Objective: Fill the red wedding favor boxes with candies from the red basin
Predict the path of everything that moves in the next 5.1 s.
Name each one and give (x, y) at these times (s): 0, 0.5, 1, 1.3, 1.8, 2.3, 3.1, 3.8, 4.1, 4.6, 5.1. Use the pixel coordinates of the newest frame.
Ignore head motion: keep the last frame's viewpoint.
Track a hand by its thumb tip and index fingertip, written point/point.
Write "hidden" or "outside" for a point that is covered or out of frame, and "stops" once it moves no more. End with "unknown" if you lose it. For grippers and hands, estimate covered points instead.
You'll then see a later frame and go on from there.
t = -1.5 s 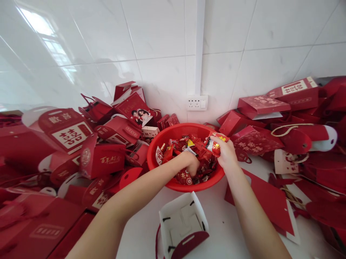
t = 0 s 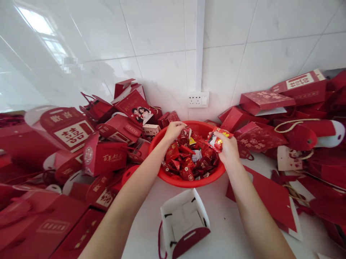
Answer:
left hand: (185, 128)/(188, 129) (194, 142)/(196, 140) (192, 135)/(194, 131) (195, 124)/(193, 127) (194, 132)/(192, 128) (184, 149)/(190, 152) (182, 160)/(189, 154) (182, 159)/(185, 154) (188, 141)/(188, 135) (189, 174)/(195, 160) (187, 157)/(188, 148)
right hand: (213, 133)/(215, 131) (213, 132)/(215, 129) (213, 131)/(215, 130) (209, 132)/(212, 131) (205, 134)/(209, 132) (207, 134)/(209, 132) (206, 134)/(208, 133) stops

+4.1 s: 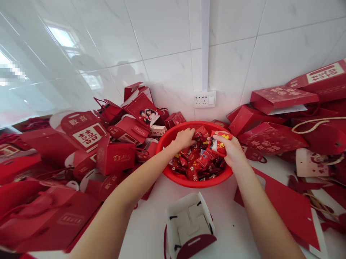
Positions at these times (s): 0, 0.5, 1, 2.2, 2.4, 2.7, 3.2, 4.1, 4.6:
left hand: (194, 142)/(194, 136) (195, 176)/(201, 161) (193, 158)/(194, 149) (204, 151)/(210, 151) (214, 169)/(220, 164) (204, 160)/(211, 153) (193, 145)/(194, 140) (185, 141)/(187, 142) (177, 168)/(180, 160)
right hand: (212, 135)/(213, 134) (211, 135)/(214, 134) (210, 136)/(212, 135) (218, 133)/(219, 132) (219, 132)/(222, 132) (218, 133)/(221, 132) stops

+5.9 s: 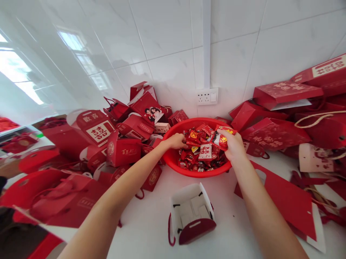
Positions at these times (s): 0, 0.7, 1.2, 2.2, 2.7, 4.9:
bunch of red and gold candy packets: (223, 137) (223, 138) (222, 138) (221, 137) (216, 134) (182, 189)
red candy packet: hidden hidden hidden (188, 149) (189, 172) (185, 214)
left hand: (187, 148)/(183, 149) (184, 158)/(190, 156) (188, 165)/(197, 154) (193, 147)/(196, 145) (192, 180)/(199, 161) (179, 223)/(183, 191)
right hand: (216, 130)/(218, 128) (215, 130)/(218, 127) (214, 130)/(216, 128) (217, 128)/(220, 127) (218, 127)/(213, 124) (182, 184)/(179, 185)

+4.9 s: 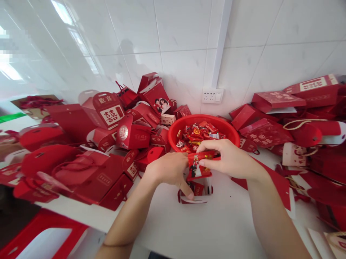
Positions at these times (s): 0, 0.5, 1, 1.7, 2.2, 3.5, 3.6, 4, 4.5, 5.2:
small red favor box with red cord handles: (196, 190) (195, 189) (194, 188) (194, 187) (193, 188) (196, 195) (195, 196) (197, 199) (196, 195) (195, 194)
bunch of red and gold candy packets: (200, 165) (195, 168) (186, 174) (193, 181) (193, 186) hidden hidden hidden hidden hidden
left hand: (192, 195)/(194, 172) (185, 195)/(182, 176) (181, 190)/(185, 175) (179, 188)/(194, 171) (180, 187)/(199, 171) (191, 188)/(191, 159) (192, 188)/(189, 159) (198, 204)/(200, 184) (192, 195)/(193, 174) (190, 191)/(191, 173)
right hand: (201, 161)/(199, 161) (200, 163)/(204, 164) (188, 165)/(199, 164) (199, 171)/(197, 174) unknown

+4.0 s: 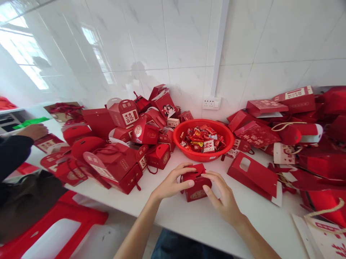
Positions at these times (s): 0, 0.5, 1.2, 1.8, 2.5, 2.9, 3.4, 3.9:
small red favor box with red cord handles: (195, 183) (195, 182) (195, 180) (194, 178) (195, 176) (196, 173) (204, 168) (212, 169)
left hand: (195, 182)/(198, 171) (191, 178)/(192, 164) (190, 176)/(191, 164) (191, 176)/(187, 160) (191, 175)/(189, 157) (193, 167)/(188, 141) (210, 163)/(210, 140) (221, 156)/(215, 138)
right hand: (205, 186)/(202, 177) (200, 188)/(205, 166) (210, 177)/(208, 174) (212, 178)/(210, 178) (223, 174)/(219, 174) (228, 174)/(225, 170) (221, 167)/(216, 156) (217, 165)/(213, 153)

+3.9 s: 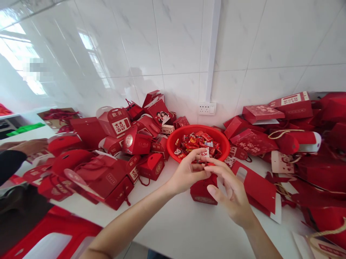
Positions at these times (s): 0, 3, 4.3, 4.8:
small red favor box with red cord handles: (203, 187) (169, 111) (170, 107) (170, 107)
left hand: (212, 173)/(208, 151) (172, 103)/(169, 100) (206, 131)/(207, 134) (208, 191)/(212, 194)

